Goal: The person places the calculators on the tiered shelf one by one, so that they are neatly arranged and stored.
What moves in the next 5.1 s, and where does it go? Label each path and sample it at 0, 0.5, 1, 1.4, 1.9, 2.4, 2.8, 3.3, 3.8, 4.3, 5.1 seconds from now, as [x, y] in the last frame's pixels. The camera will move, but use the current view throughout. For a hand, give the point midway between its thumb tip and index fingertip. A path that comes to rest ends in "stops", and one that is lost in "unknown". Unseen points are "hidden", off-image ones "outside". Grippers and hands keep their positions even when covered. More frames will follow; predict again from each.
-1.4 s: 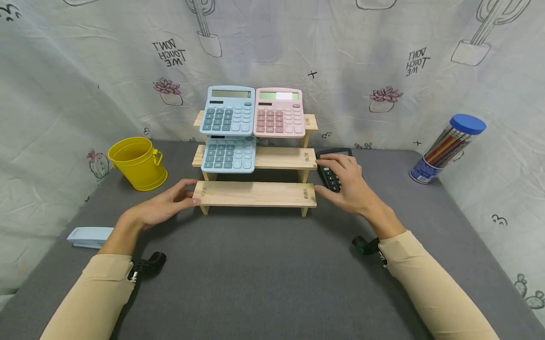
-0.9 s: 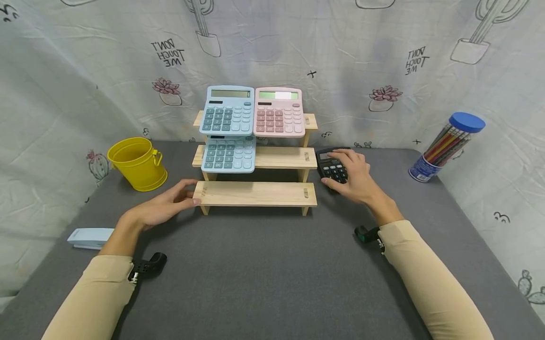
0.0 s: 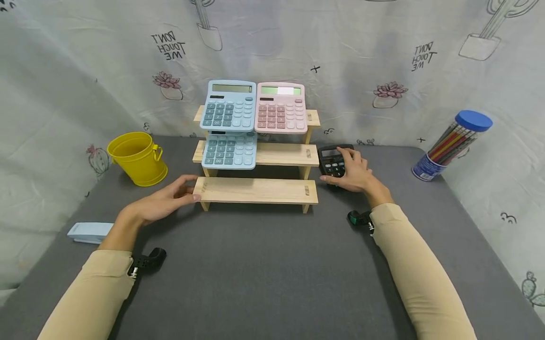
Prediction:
black calculator: [339, 165] [340, 167] [352, 164] [355, 163] [340, 167] [315, 170] [298, 169] [284, 161] [283, 160] [279, 156] [278, 152]
right hand: [328, 161] [332, 163] [346, 158] [348, 157] [331, 164] [306, 172] [290, 173] [274, 163] [281, 168] [275, 161] [273, 158]

